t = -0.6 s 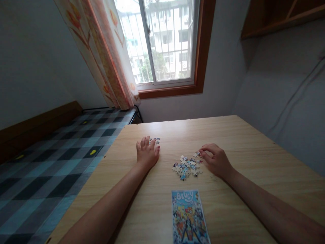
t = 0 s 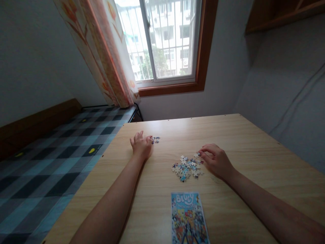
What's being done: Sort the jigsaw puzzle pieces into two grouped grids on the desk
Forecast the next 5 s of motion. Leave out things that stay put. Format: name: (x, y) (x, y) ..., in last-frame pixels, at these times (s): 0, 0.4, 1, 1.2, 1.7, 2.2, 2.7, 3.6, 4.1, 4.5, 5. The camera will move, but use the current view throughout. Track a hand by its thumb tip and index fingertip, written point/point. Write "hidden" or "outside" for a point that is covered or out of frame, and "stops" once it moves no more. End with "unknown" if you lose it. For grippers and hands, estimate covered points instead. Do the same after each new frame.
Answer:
left hand: (148, 138)/(151, 137) (151, 138)/(153, 138) (157, 139)/(158, 138) (155, 138)/(157, 136) (132, 136)/(138, 136) (137, 138)/(138, 136) (138, 138)/(136, 134) (160, 139)/(161, 133) (175, 158)/(168, 161) stops
right hand: (200, 152)/(200, 155) (201, 152)/(200, 155) (201, 152)/(200, 155) (201, 153)/(200, 155) (201, 153)/(200, 155) (201, 152)/(201, 154) (205, 149)/(204, 151) (207, 147)/(206, 148) (202, 153)/(199, 151) (208, 154)/(205, 153) (214, 167)/(216, 170)

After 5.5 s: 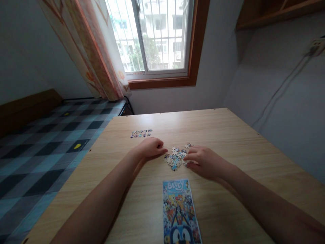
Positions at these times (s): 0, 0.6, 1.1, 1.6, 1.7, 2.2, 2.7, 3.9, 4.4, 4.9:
dark-patterned jigsaw piece: hidden (187, 153) (188, 147) (149, 122) (140, 126) (127, 143) (129, 140) stops
left hand: (166, 151)/(158, 152) (166, 146)/(158, 151) (187, 151)/(189, 150) (149, 123)/(152, 122) (141, 128)/(142, 128) (129, 141)/(125, 142) (129, 143)/(124, 145) (131, 141)/(124, 144) (132, 140)/(124, 144) (132, 136)/(125, 143)
right hand: (188, 164)/(186, 165) (188, 154)/(186, 156) (190, 151)/(191, 152) (198, 144)/(195, 143) (199, 141)/(197, 141) (199, 141)/(196, 141) (197, 142)/(194, 143) (195, 144)/(192, 145) stops

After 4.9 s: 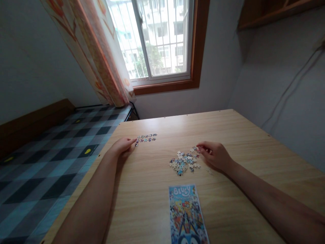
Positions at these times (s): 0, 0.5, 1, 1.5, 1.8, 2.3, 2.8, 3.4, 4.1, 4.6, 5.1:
light blue jigsaw piece: hidden hidden hidden hidden hidden hidden hidden hidden hidden (181, 156) (159, 145)
left hand: (138, 140)/(132, 147) (153, 140)/(144, 147) (168, 164)/(160, 166) (171, 164)/(161, 165) (164, 164)/(161, 166) (167, 160)/(159, 165) (174, 164)/(161, 166) (170, 162)/(161, 166) (179, 167)/(181, 166) (179, 168)/(181, 168) (157, 148)/(157, 146)
right hand: (199, 149)/(197, 149) (194, 157)/(191, 159) (189, 172)/(184, 171) (188, 176)/(182, 174) (188, 174)/(183, 173) (190, 167)/(186, 168) (190, 170)/(188, 171) (189, 172)/(186, 171) (191, 171)/(190, 172) (193, 161)/(191, 162) (193, 160)/(191, 162)

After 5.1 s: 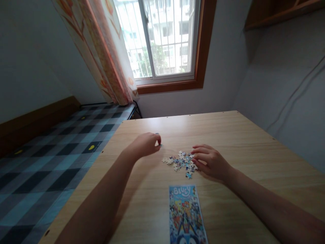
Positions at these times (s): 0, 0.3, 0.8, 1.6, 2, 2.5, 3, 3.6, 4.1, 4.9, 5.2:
light blue jigsaw piece: (160, 144) (146, 147) (146, 146) (144, 144) (143, 143) stops
multicolored jigsaw piece with cream back: (166, 160) (166, 160) (166, 160) (166, 160) (166, 160) (166, 160) (166, 160) (166, 160) (160, 156) (152, 150) (147, 145)
left hand: (159, 147)/(159, 145) (143, 148)/(145, 147) (141, 142)/(140, 144) (147, 153)/(146, 147) (145, 152)/(143, 146) (145, 151)/(143, 146) (145, 151)/(143, 145) (159, 162)/(164, 158) (158, 158)/(159, 161) (152, 154)/(150, 158) (147, 151)/(147, 150)
right hand: (194, 160)/(193, 162) (194, 160)/(193, 163) (203, 145)/(202, 149) (198, 153)/(197, 155) (198, 154)/(197, 156) stops

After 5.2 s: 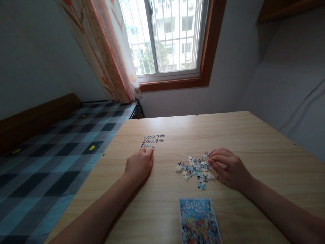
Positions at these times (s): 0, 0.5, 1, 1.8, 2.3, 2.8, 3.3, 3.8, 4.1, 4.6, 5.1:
cream-backed jigsaw piece: (179, 169) (179, 169) (179, 169) (179, 169) (179, 169) (179, 169) (179, 169) (179, 169) (175, 169) (172, 167) (173, 171)
left hand: (153, 154)/(152, 153) (154, 154)/(152, 148) (154, 154)/(152, 147) (155, 153)/(152, 146) (155, 154)/(152, 147) (155, 154)/(152, 146) (167, 166)/(170, 161) (173, 173)/(176, 170) (172, 171)/(171, 171) (171, 169)/(169, 170) (170, 169)/(169, 173)
right hand: (211, 161)/(210, 165) (211, 162)/(210, 166) (210, 162)/(209, 166) (210, 162)/(209, 166) (210, 162)/(209, 166) (210, 162)/(210, 165) (209, 162)/(209, 166) (208, 162)/(208, 166) (209, 163)/(208, 166) (209, 163)/(207, 166) (207, 173)/(208, 177)

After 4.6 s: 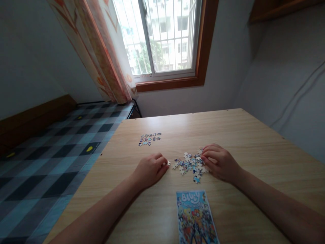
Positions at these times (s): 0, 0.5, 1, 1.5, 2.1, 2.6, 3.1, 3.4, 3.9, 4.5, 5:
blue jigsaw piece with cream back: hidden hidden hidden hidden hidden hidden hidden hidden hidden (197, 160) (216, 143)
left hand: (167, 165)/(166, 167) (167, 165)/(166, 170) (167, 167)/(172, 164) (169, 170)/(174, 168) (169, 171)/(175, 168) (169, 171)/(175, 168) (169, 170)/(175, 167) (170, 170)/(175, 168) (169, 170)/(175, 167) (168, 170)/(175, 166) (168, 169)/(173, 166)
right hand: (203, 158)/(202, 161) (201, 167)/(202, 171) (202, 178)/(195, 175) (200, 164)/(197, 167) (206, 154)/(207, 158) (204, 162)/(202, 163) (200, 170)/(199, 169) (199, 170)/(197, 168) (201, 171)/(199, 172) (200, 162)/(197, 164) (216, 143)/(215, 142)

